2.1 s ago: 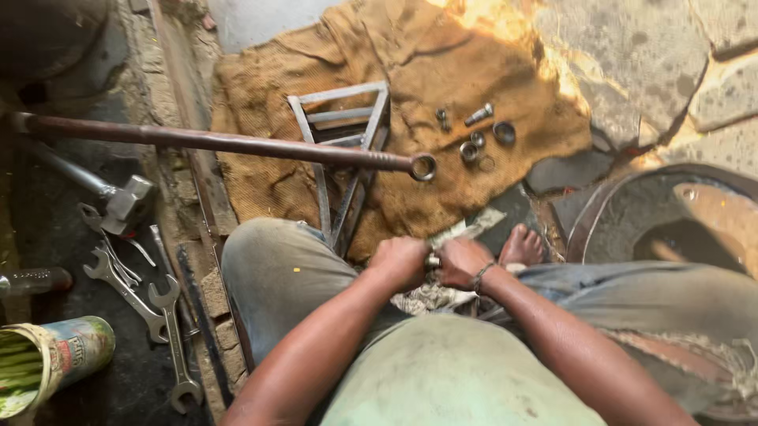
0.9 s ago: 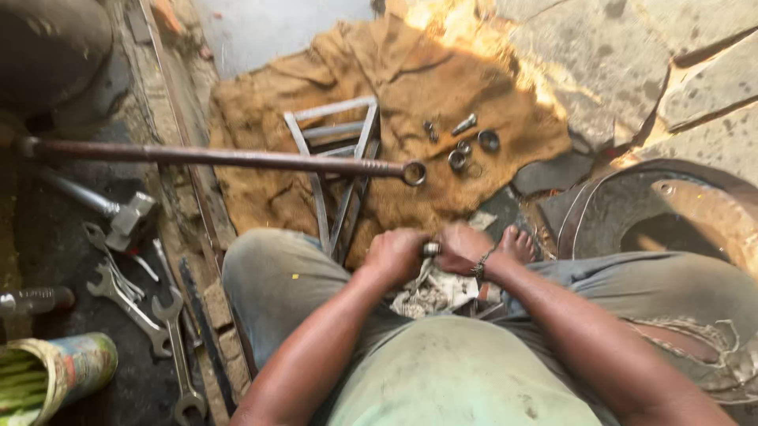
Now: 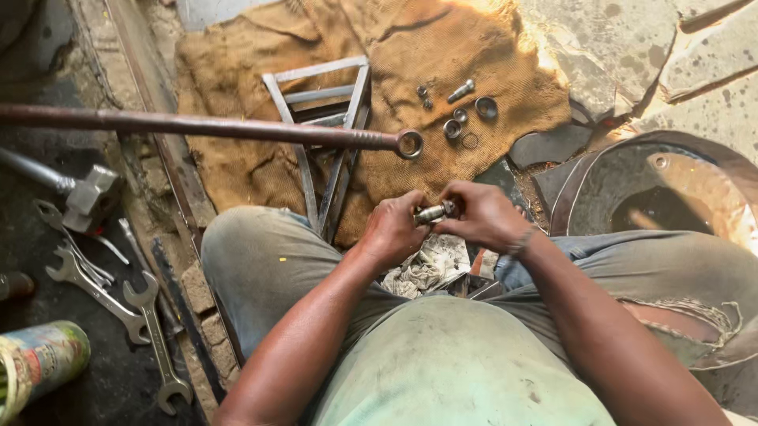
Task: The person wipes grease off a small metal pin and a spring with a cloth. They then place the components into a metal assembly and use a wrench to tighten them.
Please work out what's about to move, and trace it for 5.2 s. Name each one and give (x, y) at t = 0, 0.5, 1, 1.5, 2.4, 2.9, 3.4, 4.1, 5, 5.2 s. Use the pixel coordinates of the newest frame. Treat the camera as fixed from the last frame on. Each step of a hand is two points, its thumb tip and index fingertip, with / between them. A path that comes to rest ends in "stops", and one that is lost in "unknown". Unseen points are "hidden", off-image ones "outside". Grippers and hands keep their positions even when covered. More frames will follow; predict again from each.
metal pin with nut: (432, 213) (418, 209) (375, 182) (259, 187) (351, 200) (336, 184) (384, 189) (379, 191) (424, 235) (386, 198)
double open-ended wrench: (100, 296) (100, 296) (100, 296) (100, 296) (144, 250) (349, 141) (444, 228) (441, 236) (488, 203) (484, 191)
left hand: (431, 227)/(424, 214) (429, 223)/(420, 207) (392, 190)/(382, 185) (276, 175)/(280, 184) (305, 188)/(298, 200) (352, 173)/(334, 198) (395, 181)/(375, 198) (386, 186)/(374, 204) (446, 255)/(447, 254) (407, 201)/(403, 214)
right hand: (439, 230)/(449, 207) (443, 218)/(433, 193) (393, 188)/(382, 151) (150, 217)/(126, 167) (130, 271)/(118, 248) (370, 188)/(356, 145) (453, 251)/(444, 215) (441, 255)/(435, 222) (474, 201)/(469, 190) (470, 201)/(468, 207)

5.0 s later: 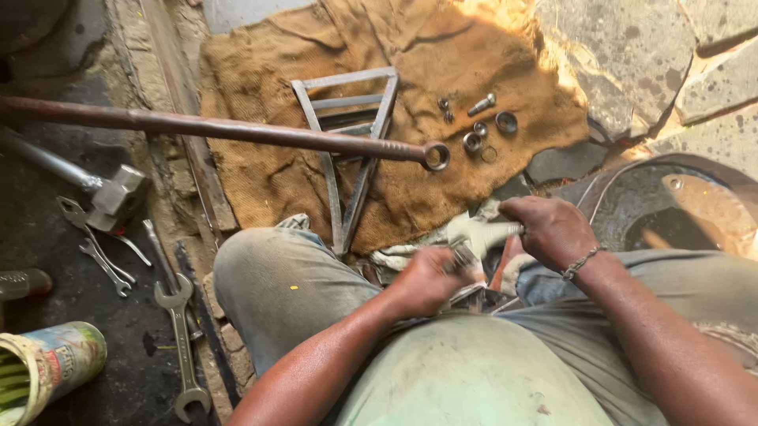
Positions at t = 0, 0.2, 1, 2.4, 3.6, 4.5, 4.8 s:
metal pin with nut: (458, 258) (421, 218) (411, 209) (428, 200) (425, 214) (461, 258) (432, 219)
double open-ended wrench: (521, 228) (519, 216) (476, 253) (480, 261) (487, 273) (548, 220) (502, 285)
left hand: (482, 281)/(481, 279) (444, 223)/(437, 235) (428, 206)/(417, 217) (441, 193)/(432, 203) (441, 197)/(420, 216) (483, 261)/(463, 268) (455, 206)/(431, 225)
right hand: (509, 226)/(504, 213) (506, 226)/(502, 231) (447, 245)/(462, 258) (446, 221)/(442, 240) (460, 239)/(452, 255) (517, 188)/(529, 216) (478, 240)/(472, 256)

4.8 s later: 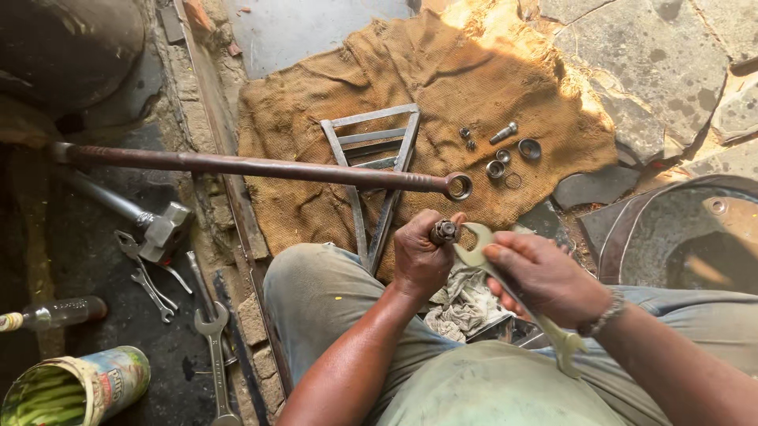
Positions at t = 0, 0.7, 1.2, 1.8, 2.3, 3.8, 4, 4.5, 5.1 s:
metal pin with nut: (443, 232) (442, 252) (441, 239) (452, 247) (433, 229) (439, 235) (448, 242) stops
double open-ended wrench: (519, 296) (528, 223) (512, 279) (551, 246) (498, 290) (504, 269) (520, 212) (506, 276) (520, 262)
left hand: (465, 219)/(442, 238) (474, 253)/(452, 258) (456, 234)/(444, 241) (476, 243)/(450, 255) (455, 213)/(435, 226) (456, 229)/(446, 227) (466, 237)/(461, 237) (462, 236)/(453, 232) (469, 235)/(450, 246)
right hand: (489, 251)/(485, 267) (476, 221)/(483, 233) (471, 247)/(475, 267) (496, 225)/(505, 244) (463, 246)/(457, 264) (458, 239)/(459, 256) (472, 227)/(478, 234) (462, 243)/(466, 260) (475, 238)/(481, 259)

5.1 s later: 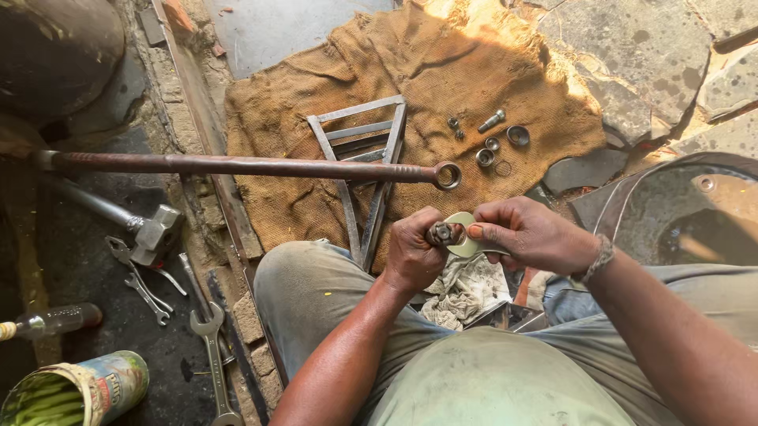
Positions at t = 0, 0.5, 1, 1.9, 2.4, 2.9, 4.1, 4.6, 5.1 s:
metal pin with nut: (439, 234) (426, 231) (434, 238) (435, 227) (430, 225) (438, 230) (440, 226) (438, 224) (423, 216)
double open-ended wrench: (515, 252) (501, 275) (496, 279) (492, 275) (512, 258) (505, 218) (502, 250) (504, 272) (486, 276)
left hand: (464, 227)/(445, 238) (444, 211)/(425, 227) (453, 224)/(440, 187) (450, 220)/(445, 212) (444, 213)/(442, 211) (450, 227)/(450, 218) (448, 222)/(447, 204) (438, 224)/(443, 204) (437, 206)/(416, 173)
right hand: (470, 229)/(477, 251) (462, 240)/(462, 258) (456, 245)/(456, 262) (454, 235)/(450, 251) (466, 224)/(473, 242) (453, 222)/(468, 233) (455, 225)/(457, 237) (468, 229)/(468, 243) (457, 224)/(449, 235)

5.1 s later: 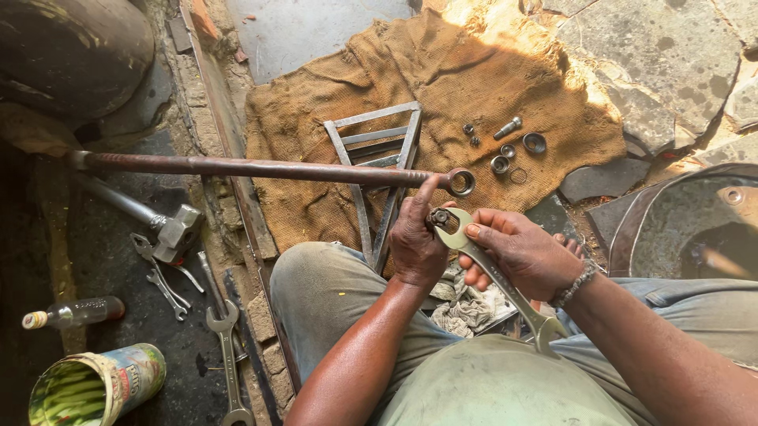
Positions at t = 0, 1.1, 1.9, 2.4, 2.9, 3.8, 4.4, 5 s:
metal pin with nut: (438, 218) (456, 235) (470, 250) (441, 224) (452, 234) (448, 227) stops
double open-ended wrench: (500, 280) (532, 261) (539, 216) (515, 281) (508, 267) (504, 283) (512, 223) (519, 256)
left hand: (452, 209)/(433, 175) (467, 238)/(472, 219) (469, 254)/(481, 238) (455, 213)/(452, 195) (473, 235)/(461, 203) (456, 221)/(452, 195) (455, 226)/(458, 207) (445, 222)/(454, 197)
right hand: (472, 227)/(463, 238) (489, 227)/(487, 238) (480, 236)/(483, 234) (486, 230)/(480, 236) (465, 238)/(458, 237) (474, 233)/(463, 234) (460, 219)/(448, 214) (476, 226)/(462, 219)

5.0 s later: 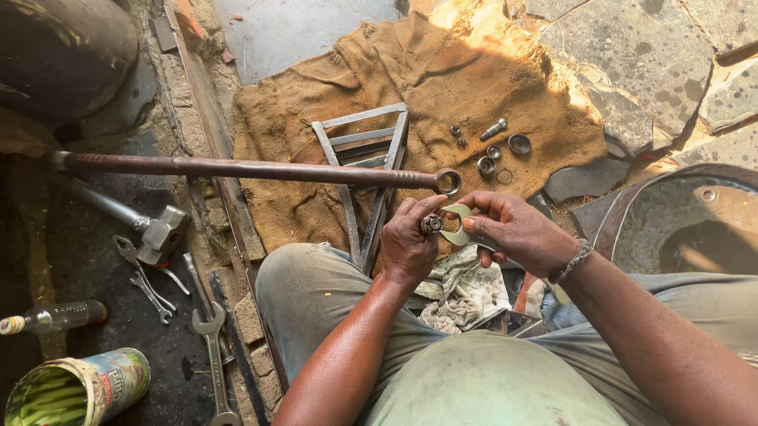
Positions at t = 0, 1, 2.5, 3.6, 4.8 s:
metal pin with nut: (431, 224) (456, 238) (457, 256) (451, 244) (420, 237)
double open-ended wrench: (507, 252) (525, 218) (523, 210) (487, 249) (474, 287)
left hand: (434, 219)/(443, 194) (456, 240)/(461, 232) (461, 264)/(462, 256) (457, 251)/(459, 233) (436, 209)/(419, 234)
right hand: (464, 222)/(451, 217) (469, 223)/(454, 222) (466, 240)/(459, 240) (444, 259)/(460, 234) (440, 254)/(433, 259)

